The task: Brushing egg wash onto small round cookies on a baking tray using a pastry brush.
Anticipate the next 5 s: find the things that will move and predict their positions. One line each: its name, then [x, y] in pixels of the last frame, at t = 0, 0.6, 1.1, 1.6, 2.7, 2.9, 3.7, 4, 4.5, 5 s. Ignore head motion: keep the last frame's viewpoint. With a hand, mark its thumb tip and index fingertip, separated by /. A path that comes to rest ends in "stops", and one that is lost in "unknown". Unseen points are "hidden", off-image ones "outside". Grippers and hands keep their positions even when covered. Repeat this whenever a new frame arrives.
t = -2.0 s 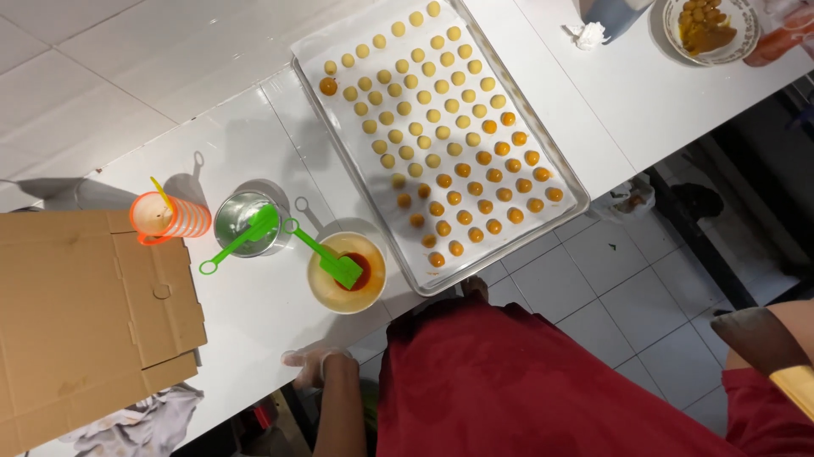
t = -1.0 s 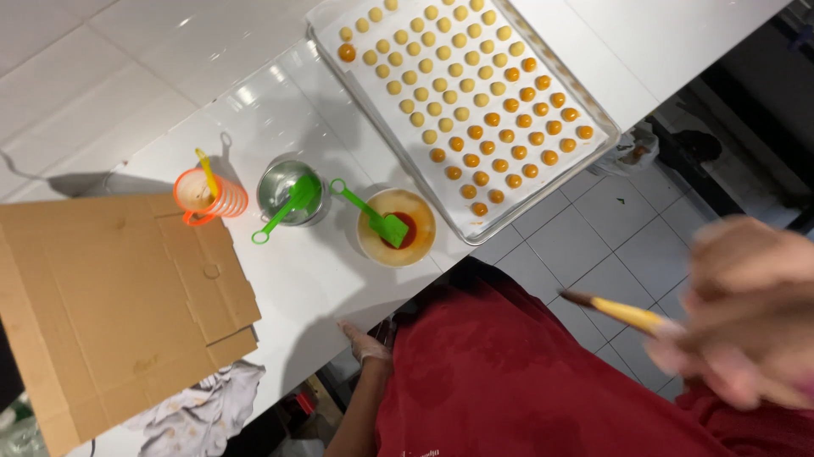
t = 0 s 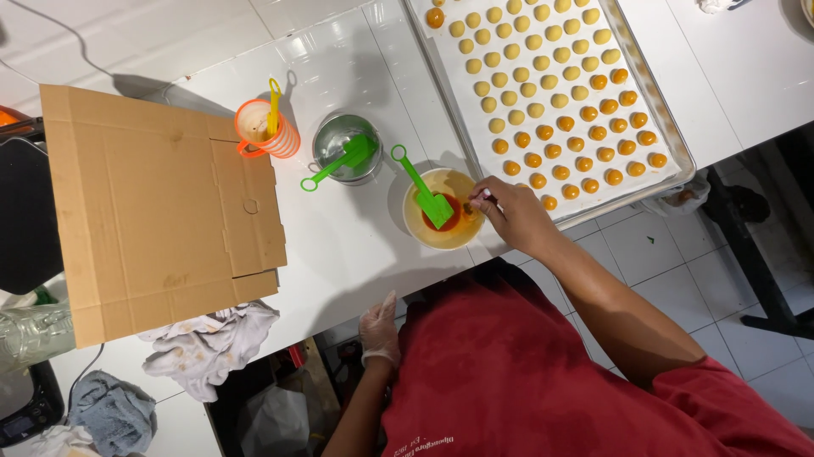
small pastry brush with gold ferrule and pink handle: [478, 201] [480, 209] [513, 186] [653, 85] [628, 88] [630, 94] [601, 100] [600, 106] [612, 100] [623, 89]
left hand: [391, 295]/[388, 324] [349, 322]/[357, 327] [353, 324]/[349, 332] [311, 329]/[359, 358] [324, 324]/[343, 326] [323, 324]/[344, 322] [321, 327]/[345, 328] [319, 327]/[345, 334] [322, 324]/[343, 325] [326, 322]/[343, 321]
right hand: [472, 202]/[472, 198] [471, 210]/[473, 207] [526, 171]/[524, 177] [664, 79]/[673, 75] [635, 85]/[644, 84] [636, 91]/[646, 92] [593, 105]/[599, 101] [600, 116]/[606, 111] [625, 107]/[628, 102] [640, 93]/[642, 88]

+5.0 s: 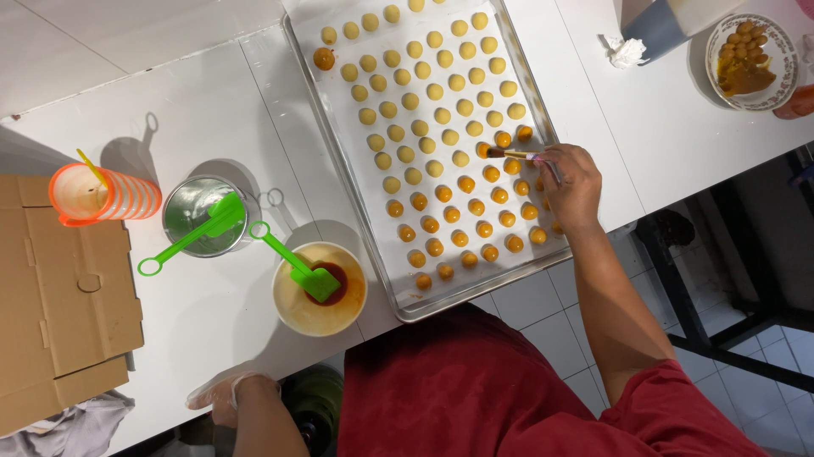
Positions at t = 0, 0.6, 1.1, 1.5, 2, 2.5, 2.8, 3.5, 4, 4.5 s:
small pastry brush with gold ferrule and pink handle: [521, 155] [525, 150] [515, 169] [506, 179] [528, 160] [478, 165] [484, 170] [489, 152] [466, 154] [462, 185]
right hand: [539, 159]/[539, 156] [532, 155]/[539, 152] [521, 176]/[529, 173] [518, 187]/[525, 186] [535, 164]/[543, 157] [482, 172]/[484, 161] [489, 179]/[489, 169] [490, 153]/[496, 148] [464, 154]/[467, 147] [467, 194]/[462, 188]

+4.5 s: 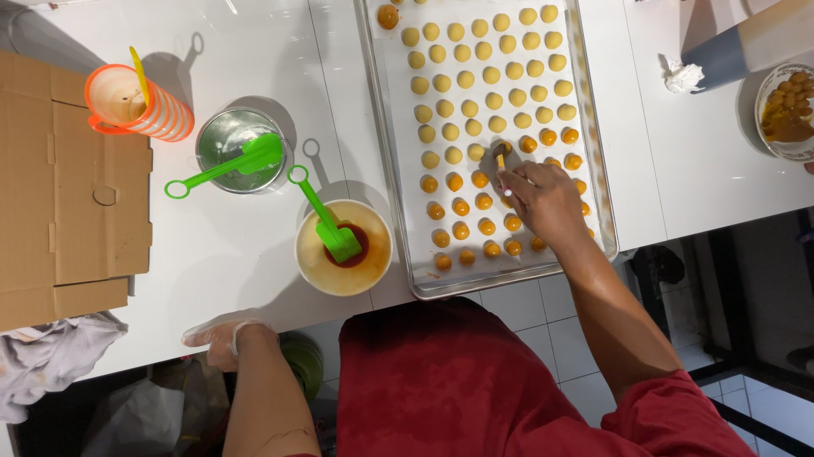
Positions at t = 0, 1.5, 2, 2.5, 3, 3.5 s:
small pastry brush with gold ferrule and pink handle: [502, 171] [522, 167] [511, 186] [550, 150] [508, 164] [524, 175]
left hand: [185, 344]/[229, 343] [181, 345]/[219, 350] [181, 345]/[219, 346] [181, 347]/[219, 347] [183, 349]/[221, 360] [184, 347]/[222, 348]
right hand: [506, 182]/[503, 175] [525, 185]/[536, 175] [509, 200]/[517, 194] [547, 161]/[551, 153] [515, 170]/[508, 166] [538, 191]/[530, 182]

